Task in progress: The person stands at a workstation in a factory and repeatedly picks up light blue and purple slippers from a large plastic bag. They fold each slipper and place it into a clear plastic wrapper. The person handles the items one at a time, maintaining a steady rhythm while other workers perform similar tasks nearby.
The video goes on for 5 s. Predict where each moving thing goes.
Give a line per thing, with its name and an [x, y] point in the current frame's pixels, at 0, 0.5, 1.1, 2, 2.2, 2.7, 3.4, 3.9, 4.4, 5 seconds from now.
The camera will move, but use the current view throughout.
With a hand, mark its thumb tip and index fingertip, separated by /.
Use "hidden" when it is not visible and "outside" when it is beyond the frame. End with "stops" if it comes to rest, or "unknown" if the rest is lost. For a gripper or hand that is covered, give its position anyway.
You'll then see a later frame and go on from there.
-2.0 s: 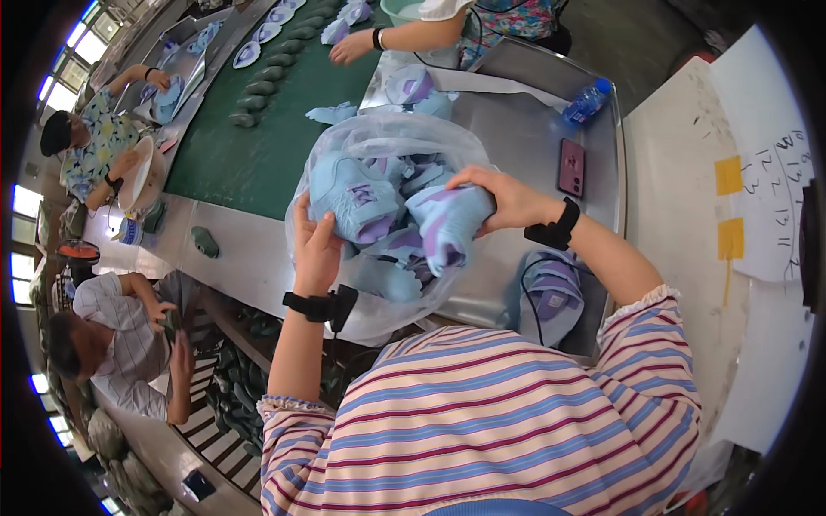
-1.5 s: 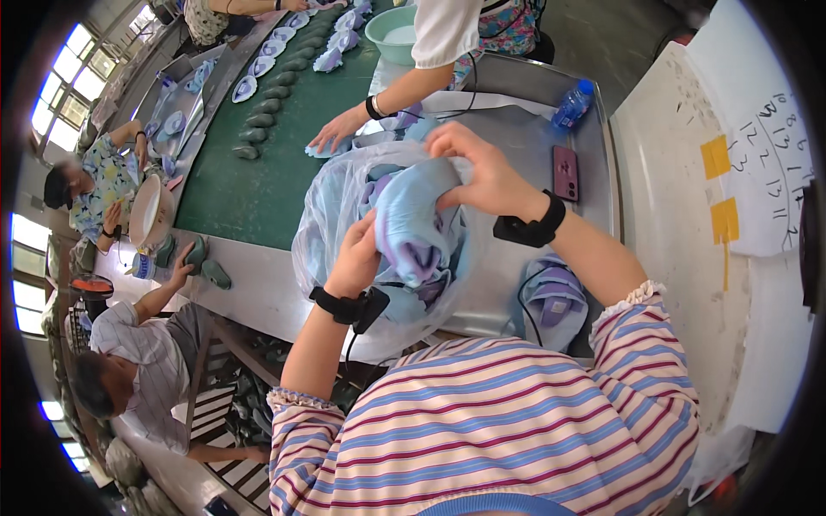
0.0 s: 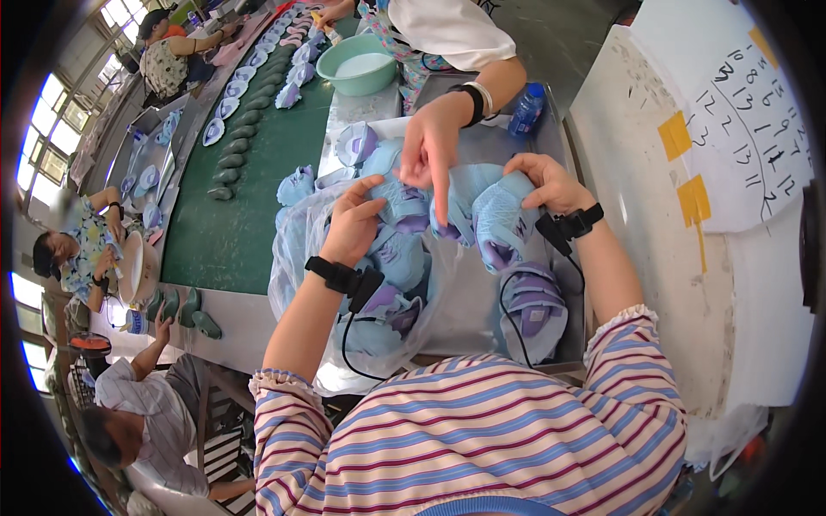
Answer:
large clear plastic bag: [355, 284] [355, 284] [355, 284] [355, 284] [355, 284] [355, 284] [346, 281] [344, 287] [342, 296] [348, 292]
light blue and purple slipper upper: [400, 193] [416, 161] [439, 162] [478, 164] stops
stack of light blue slipper uppers: [490, 213] [489, 213] [478, 235] [318, 304] [274, 268] [237, 261] [159, 234] stops
left hand: [383, 200]/[383, 177] [405, 178]/[405, 155] [447, 252]/[434, 222] [301, 309]/[292, 274] [243, 279]/[235, 261] [217, 260]/[218, 259] [373, 451]/[385, 451] [381, 409]/[385, 410] [396, 438]/[398, 438] [353, 425]/[357, 415]
right hand: [526, 210]/[505, 176] [526, 210]/[506, 176] [503, 229]/[481, 198] [313, 283]/[290, 267] [299, 248]/[282, 230] [407, 266]/[403, 263] [384, 324]/[376, 319] [380, 369]/[368, 368] [404, 343]/[393, 338] [383, 328]/[362, 304]

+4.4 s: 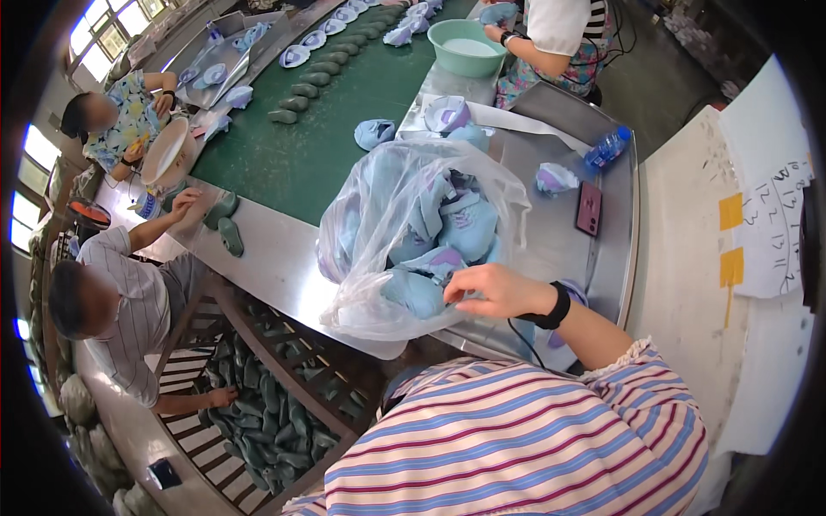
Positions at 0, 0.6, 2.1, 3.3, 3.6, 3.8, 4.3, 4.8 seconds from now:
stack of light blue slipper uppers: hidden hidden [513, 179] [430, 223] [388, 197] [396, 195] [465, 200] [466, 182]
light blue and purple slipper upper: hidden hidden hidden [455, 238] [535, 211] [525, 230] [516, 244] [511, 212]
left hand: [378, 412]/[378, 412] [365, 380]/[375, 371] [469, 219]/[464, 191] [397, 228]/[394, 206] [364, 216]/[364, 195] [372, 209]/[367, 186] [425, 216]/[422, 200] [441, 191]/[440, 187]
right hand: [462, 307]/[452, 299] [428, 291]/[415, 260] [549, 190]/[531, 185] [471, 211]/[451, 200] [533, 195]/[487, 178] [529, 203]/[498, 194] [528, 214]/[502, 202] [542, 194]/[515, 189]

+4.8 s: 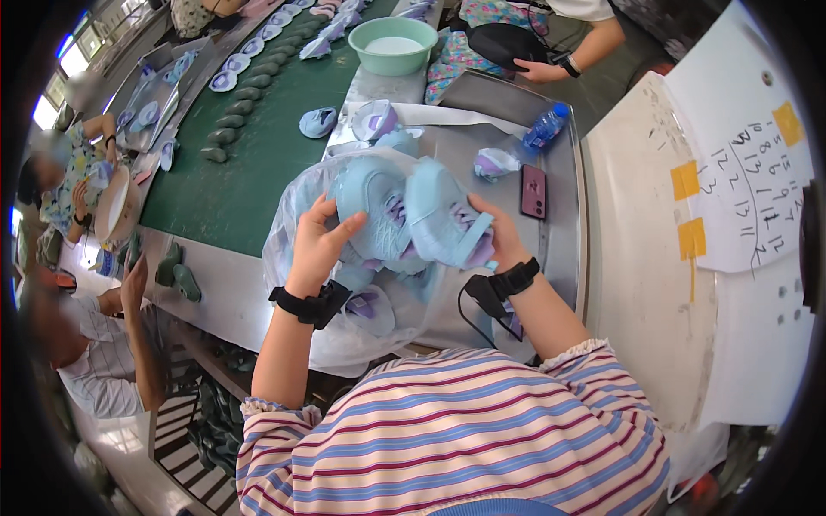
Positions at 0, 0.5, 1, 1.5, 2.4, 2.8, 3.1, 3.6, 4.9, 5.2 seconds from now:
large clear plastic bag: [359, 258] [359, 258] [359, 258] [359, 258] [363, 238] [354, 237] [360, 243] stops
stack of light blue slipper uppers: [377, 210] [391, 213] [262, 200] [212, 236] [166, 154] stops
light blue and purple slipper upper: [447, 217] [432, 215] [475, 147] [453, 168] stops
stack of light blue slipper uppers: hidden hidden hidden hidden [401, 234] [401, 234] [386, 181] [409, 219] [372, 248] [377, 260]
left hand: [363, 215]/[364, 209] [351, 205]/[372, 196] [221, 221]/[247, 195] [208, 239]/[208, 237] [381, 288]/[383, 262] [346, 260]/[335, 229] [370, 281]/[343, 239] [368, 260]/[353, 246] [337, 246]/[347, 228] [334, 243]/[349, 228]
right hand: [473, 196]/[446, 194] [443, 212]/[437, 181] [487, 161]/[509, 135] [464, 188]/[461, 174] [397, 158]/[386, 142] [373, 211]/[356, 216] [403, 191]/[405, 168] [425, 210]/[424, 214] [397, 251]/[388, 219] [407, 274]/[399, 240]

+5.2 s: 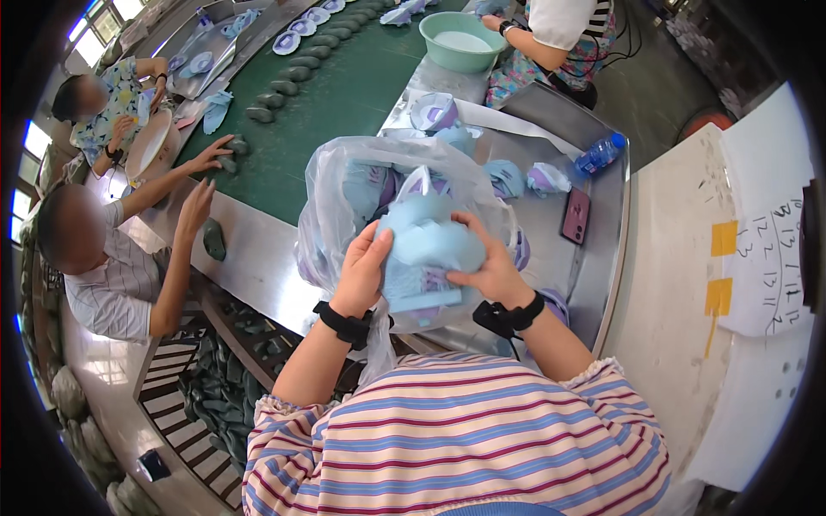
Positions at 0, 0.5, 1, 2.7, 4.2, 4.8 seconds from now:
stack of light blue slipper uppers: [423, 255] [422, 241] [409, 208] [437, 232] [372, 249] [251, 206]
light blue and purple slipper upper: [436, 245] [422, 301] [416, 311] [549, 209] stops
light blue and purple slipper upper: hidden hidden hidden hidden [490, 223] [527, 205]
left hand: [381, 229]/[399, 217] [372, 233]/[387, 235] [378, 223]/[380, 198] [416, 257]/[405, 233] [351, 268]/[343, 246] [213, 236]/[216, 227]
right hand: [449, 275]/[448, 239] [457, 279]/[464, 272] [463, 318]/[473, 308] [473, 234]/[484, 214] [538, 221]/[517, 201] [446, 251]/[448, 235]

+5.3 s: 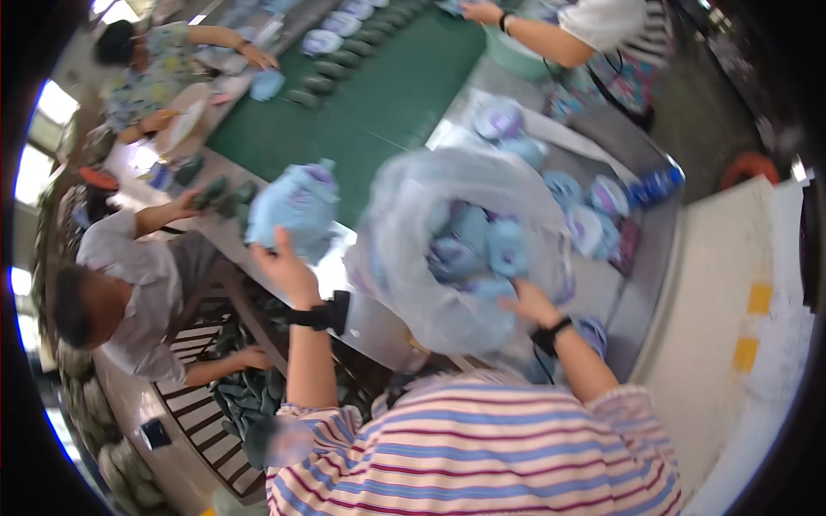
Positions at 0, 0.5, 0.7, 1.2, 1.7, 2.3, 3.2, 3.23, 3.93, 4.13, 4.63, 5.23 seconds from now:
large clear plastic bag: [458, 252] [458, 252] [458, 252] [458, 252] [458, 252] [458, 252] [458, 252] [458, 252] [458, 252] [458, 252] [458, 252] [458, 233]
stack of light blue slipper uppers: [294, 210] [244, 87] [252, 93] stops
light blue and purple slipper upper: [490, 294] [508, 282] [492, 281] [529, 282] [583, 235] [604, 306] stops
light blue and purple slipper upper: hidden hidden hidden [522, 237] [467, 260] [466, 292] [543, 268] [542, 264] [431, 256] [401, 235] [271, 141] [228, 96]
left hand: [278, 227]/[273, 225] [212, 94]/[189, 91] [391, 120]/[407, 106] [511, 244]/[511, 228] [457, 239]/[450, 227] [449, 309]/[443, 297] [419, 262]/[427, 250] [418, 260]/[426, 247] [401, 255]/[402, 236] [369, 237]/[356, 218] [255, 145]/[251, 151] [454, 327]/[455, 306]
right hand: [503, 298]/[506, 286] [521, 284]/[525, 266] [507, 301]/[506, 269] [556, 280]/[558, 271] [617, 246]/[612, 243] [491, 287]/[482, 255] [591, 260]/[546, 251] [588, 257]/[544, 248] [472, 267]/[466, 236] [492, 281]/[484, 252] [490, 293]/[485, 286] [473, 261]/[481, 234]

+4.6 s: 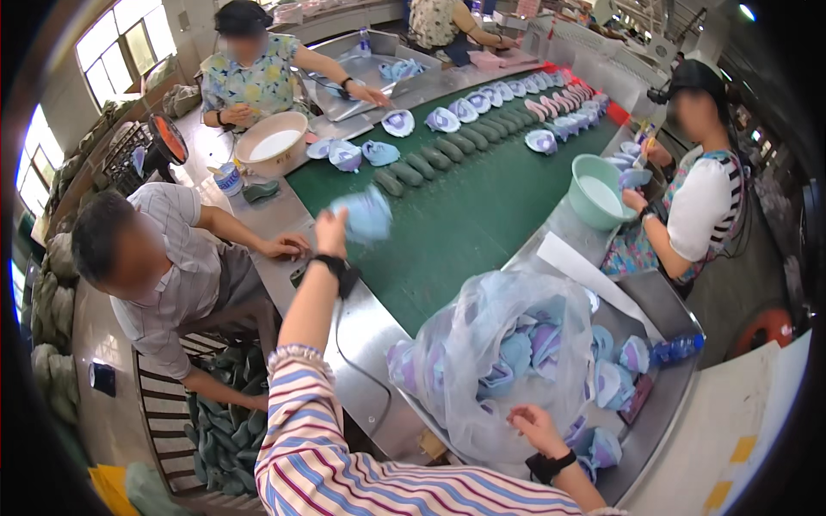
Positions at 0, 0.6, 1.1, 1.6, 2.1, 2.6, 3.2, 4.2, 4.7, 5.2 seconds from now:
light blue and purple slipper upper: [363, 215] [349, 158] [349, 158] [349, 158] [349, 158] [349, 158] hidden hidden hidden hidden
light blue and purple slipper upper: [522, 373] [522, 373] [534, 387] [563, 419] [555, 399] [469, 328] [348, 149] hidden hidden hidden
light blue and purple slipper upper: hidden hidden hidden [536, 424] [583, 390] hidden hidden hidden hidden hidden
left hand: [346, 211]/[338, 213] [475, 441]/[482, 424] [462, 428]/[457, 405] [506, 386]/[518, 392] [512, 392]/[514, 370] [423, 334]/[417, 316] [340, 166]/[331, 159] [451, 394]/[466, 362] [431, 381]/[426, 359] [425, 392]/[421, 373]
right hand: [515, 419]/[512, 413] [508, 389]/[521, 367] [518, 396]/[522, 377] [561, 448]/[556, 411] [602, 402]/[585, 392] [518, 431]/[517, 402] [503, 431]/[506, 410] [469, 448]/[464, 434] [461, 449]/[455, 437] [475, 445]/[471, 433]

